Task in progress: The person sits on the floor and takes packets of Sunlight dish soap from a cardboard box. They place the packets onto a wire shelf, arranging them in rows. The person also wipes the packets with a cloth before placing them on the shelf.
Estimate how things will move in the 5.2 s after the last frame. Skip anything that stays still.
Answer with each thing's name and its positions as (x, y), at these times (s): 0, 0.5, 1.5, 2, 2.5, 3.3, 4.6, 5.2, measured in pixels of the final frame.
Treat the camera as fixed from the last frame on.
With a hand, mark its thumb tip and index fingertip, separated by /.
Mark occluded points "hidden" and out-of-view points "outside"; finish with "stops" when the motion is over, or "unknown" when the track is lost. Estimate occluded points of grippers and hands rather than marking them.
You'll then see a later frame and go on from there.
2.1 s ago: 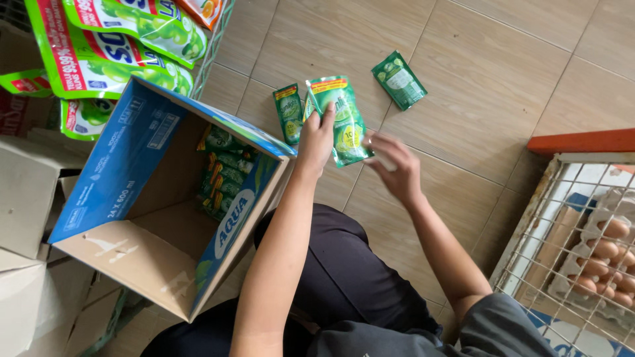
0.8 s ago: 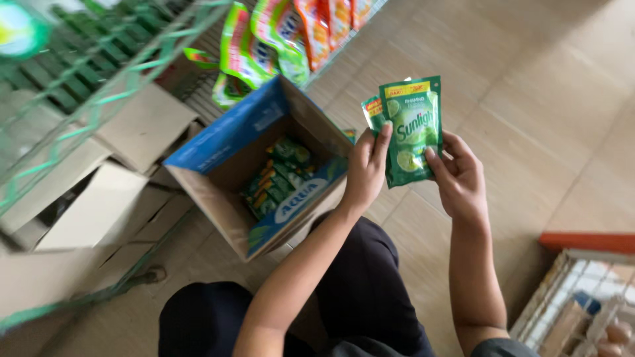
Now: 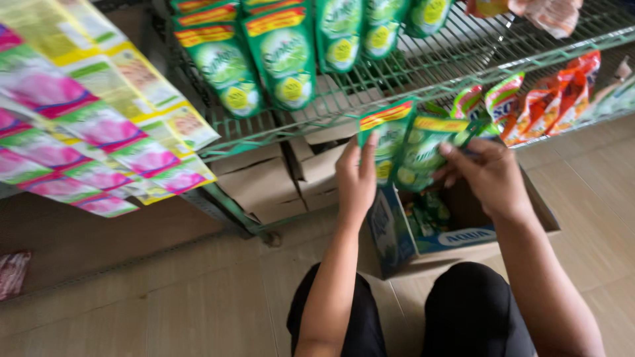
green Sunlight pouch with red and yellow top: (383, 139) (302, 140) (314, 141) (319, 141) (332, 141) (343, 42) hidden hidden
dark green Sunlight pouch with yellow top: (427, 152) (348, 34) (343, 34) (339, 34) (331, 41) hidden hidden hidden
left hand: (372, 139)/(375, 131) (290, 140)/(306, 132) (301, 139)/(313, 130) (303, 138)/(318, 132) (320, 135)/(331, 133) (304, 132)/(297, 115) (370, 139)/(360, 121) (619, 210)/(629, 203)
right hand: (444, 146)/(439, 153) (357, 23)/(358, 28) (336, 78)/(365, 54) (332, 81)/(361, 47) (358, 128)/(360, 128) (336, 76)/(372, 42) (415, 150)/(439, 121) (528, 240)/(546, 226)

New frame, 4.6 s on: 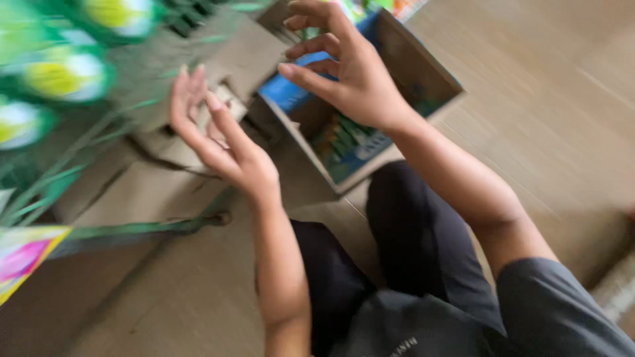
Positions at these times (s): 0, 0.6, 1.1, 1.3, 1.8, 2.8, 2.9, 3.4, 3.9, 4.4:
green Sunlight pouch with red and yellow top: hidden hidden (533, 47) (587, 17) outside outside outside outside (138, 131) (62, 187)
green Sunlight pouch with red and yellow top: hidden (535, 18) (535, 18) (535, 18) (537, 49) (539, 91) (584, 64) outside (192, 64) outside
left hand: (217, 100)/(188, 80) (550, 35)/(560, 19) (545, 54)/(527, 6) (561, 40)/(559, 25) (539, 13)/(529, 21) (487, 5)/(490, 17) (492, 2)/(492, 1) outside/(363, 25) (141, 119)/(175, 130) (63, 191)/(104, 182)
right hand: (294, 76)/(304, 20) (469, 97)/(483, 73) (537, 48)/(537, 43) (588, 29)/(595, 11) (452, 86)/(440, 82) (540, 124)/(547, 118) (580, 105)/(594, 95) (434, 13)/(435, 4) (253, 47)/(251, 47) outside

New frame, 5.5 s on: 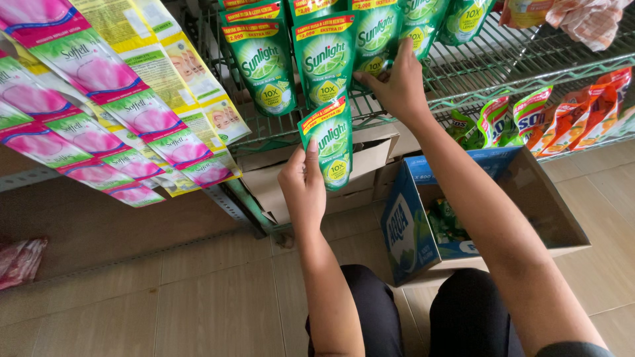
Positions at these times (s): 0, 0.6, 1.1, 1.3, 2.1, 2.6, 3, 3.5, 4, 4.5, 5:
blue AQUA cardboard box: (476, 215) (476, 215) (476, 215) (476, 215) (476, 215) (476, 215) (501, 203) (518, 222) (515, 222) (525, 234) (528, 244)
green Sunlight pouch with red and yellow top: (328, 144) (330, 143) (354, 135) (392, 72) (379, 48) (384, 58) hidden hidden hidden hidden hidden
left hand: (313, 143)/(322, 142) (313, 142)/(322, 143) (334, 134)/(341, 131) (337, 134)/(340, 115) (357, 131)/(349, 110) (416, 148)/(413, 130) (445, 216)/(458, 196) (446, 200)/(452, 172) (452, 189)/(476, 174) (479, 196)/(496, 174) (484, 212)/(506, 190)
right hand: (357, 75)/(393, 51) (360, 80)/(395, 50) (371, 133)/(374, 131) (409, 77)/(409, 86) (370, 79)/(397, 58) (441, 133)/(460, 100) (495, 226)/(492, 204) (517, 275)/(500, 265) (511, 308)/(503, 279) (517, 319)/(514, 304) (498, 312)/(498, 300)

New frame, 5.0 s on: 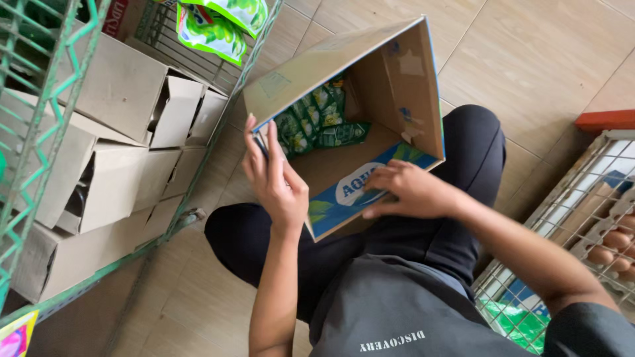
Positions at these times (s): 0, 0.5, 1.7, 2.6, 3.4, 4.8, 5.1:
blue AQUA cardboard box: (347, 129) (347, 123) (337, 130) (296, 125) (291, 112) (357, 56) (315, 80)
bunch of green Sunlight pouches: hidden (313, 133) (313, 116) (501, 2) (452, 55) stops
left hand: (278, 156)/(270, 119) (287, 156)/(279, 125) (264, 156)/(251, 122) (221, 161)/(212, 130) (224, 150)/(221, 120) (275, 156)/(286, 146) (220, 173)/(236, 151)
right hand: (367, 211)/(366, 185) (296, 107)/(303, 83) (298, 129)/(293, 115) outside (442, 7)/outside (388, 110)/(422, 117) (435, 24)/(458, 59)

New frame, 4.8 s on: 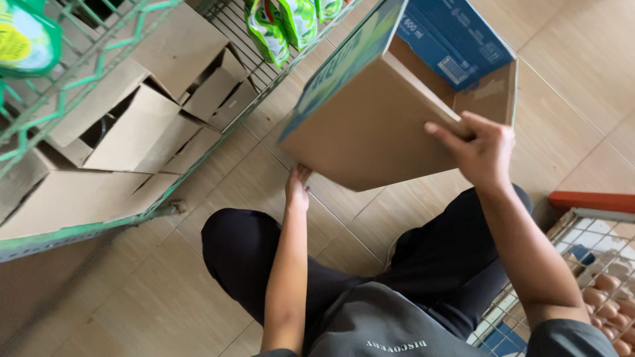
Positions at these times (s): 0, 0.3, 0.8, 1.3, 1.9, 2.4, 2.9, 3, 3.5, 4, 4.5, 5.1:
blue AQUA cardboard box: (402, 94) (376, 93) (373, 98) (377, 83) (390, 65) (397, 44) (473, 72) (482, 69) (525, 50) (472, 63) (452, 77) (467, 88)
left hand: (294, 166)/(303, 162) (254, 155)/(271, 143) (267, 136)/(273, 126) (338, 90)/(332, 65) (485, 86)/(503, 43) (544, 43)/outside (405, 66)/(412, 21) (373, 78)/(365, 33) (361, 119)/(352, 104) (358, 125)/(332, 106) (395, 84)/(365, 44) (363, 124)/(350, 96)
right hand: (432, 127)/(456, 140) (482, 74)/(491, 105) (487, 89)/(474, 92) (469, 107)/(456, 101) (445, 127)/(429, 115) (446, 124)/(432, 112) (573, 101)/(549, 90) (583, 85)/(575, 79) (472, 117)/(505, 133) (507, 98)/(536, 126) (509, 133)/(490, 116) (441, 133)/(431, 134)

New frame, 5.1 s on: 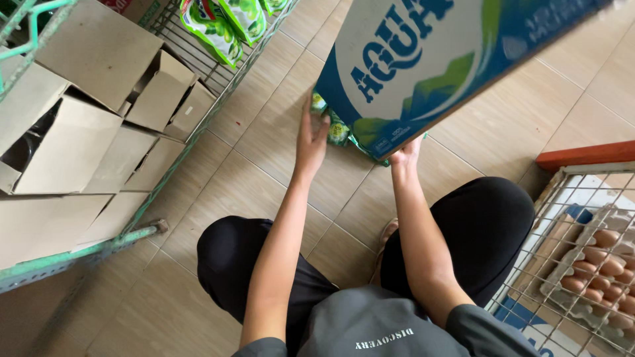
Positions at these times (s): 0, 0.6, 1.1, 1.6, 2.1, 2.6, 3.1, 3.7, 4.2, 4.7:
blue AQUA cardboard box: (437, 64) (435, 75) (445, 69) (579, 51) (496, 36) (483, 50) (518, 28) (440, 48) (349, 61) (488, 92)
left hand: (329, 119)/(312, 91) (332, 129)/(333, 127) (331, 124)/(339, 119) (332, 130)/(342, 127) (314, 147)/(323, 144) (367, 116)/(362, 95) (411, 89)/(404, 58) (352, 124)/(343, 108) (346, 126)/(317, 121) (349, 114)/(340, 105)
right hand: (417, 115)/(407, 117) (411, 130)/(400, 123) (496, 114)/(473, 91) (624, 43)/outside (468, 88)/(469, 89) (439, 115)/(446, 109) (496, 82)/(502, 86) (543, 82)/(524, 89) (430, 117)/(419, 107) (429, 120)/(420, 108)

